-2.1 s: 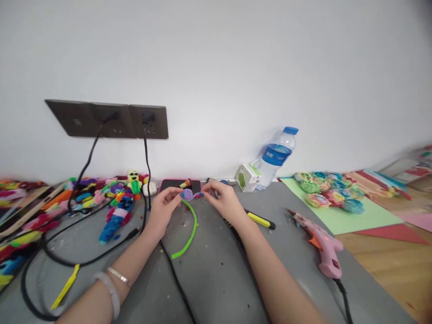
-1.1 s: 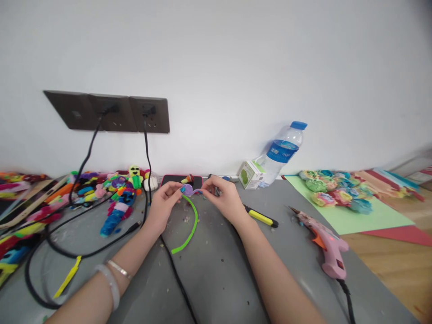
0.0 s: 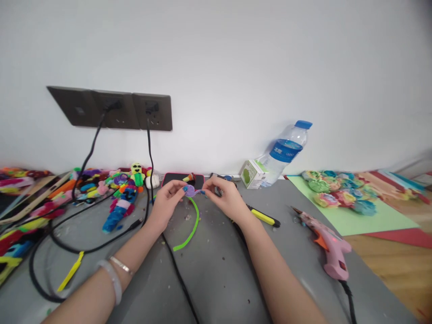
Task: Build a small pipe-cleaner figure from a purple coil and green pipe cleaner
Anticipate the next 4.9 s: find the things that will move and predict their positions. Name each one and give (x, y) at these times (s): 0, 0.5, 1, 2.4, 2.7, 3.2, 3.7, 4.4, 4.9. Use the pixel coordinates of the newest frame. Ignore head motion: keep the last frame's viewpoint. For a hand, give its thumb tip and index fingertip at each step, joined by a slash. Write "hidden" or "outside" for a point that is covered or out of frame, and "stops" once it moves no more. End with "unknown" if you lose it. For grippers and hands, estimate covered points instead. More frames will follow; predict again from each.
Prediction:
purple pipe-cleaner coil: (190, 191) (192, 194) (193, 195) (198, 212) (199, 218) (200, 221) (200, 223) (200, 222) (199, 218)
left hand: (187, 188)/(187, 186) (189, 189)/(189, 191) (190, 191)/(190, 193) (198, 204)/(196, 207) (200, 210)/(198, 212) (200, 214)/(199, 214) (201, 215)/(199, 216) (200, 214)/(198, 215) (204, 212)/(200, 215)
right hand: (205, 190)/(203, 193) (205, 189)/(203, 192) (207, 188)/(204, 191) (204, 203)/(205, 203) (205, 210)/(205, 209) (205, 214)/(206, 213) (206, 216)/(207, 214) (205, 213)/(207, 213) (203, 209)/(204, 208)

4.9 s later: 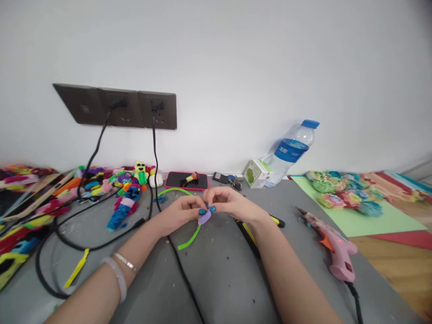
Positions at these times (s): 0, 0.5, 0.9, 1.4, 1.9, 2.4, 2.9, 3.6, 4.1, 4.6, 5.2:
purple pipe-cleaner coil: (205, 217) (199, 199) (200, 189) stops
left hand: (209, 212)/(204, 214) (203, 196)/(205, 200) (200, 192)/(199, 194) (195, 190)/(189, 199) (195, 191)/(189, 200) (196, 191)/(190, 200) (197, 191)/(193, 197) (199, 194)/(197, 191) (197, 190)/(198, 189) (197, 192)/(195, 194) (199, 193)/(196, 196)
right hand: (209, 208)/(209, 207) (206, 193)/(205, 194) (208, 184)/(208, 186) (202, 192)/(203, 193) (200, 196)/(204, 196) (200, 195)/(204, 197) (201, 192)/(202, 193) (202, 192)/(204, 192) stops

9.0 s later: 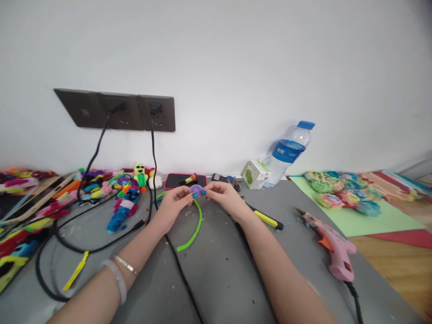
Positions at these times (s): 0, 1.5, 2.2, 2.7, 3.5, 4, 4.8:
pink hot glue gun: (334, 240) (334, 240) (286, 201) (259, 179) (235, 190) stops
right hand: (200, 192)/(203, 194) (290, 166)/(290, 174) unknown

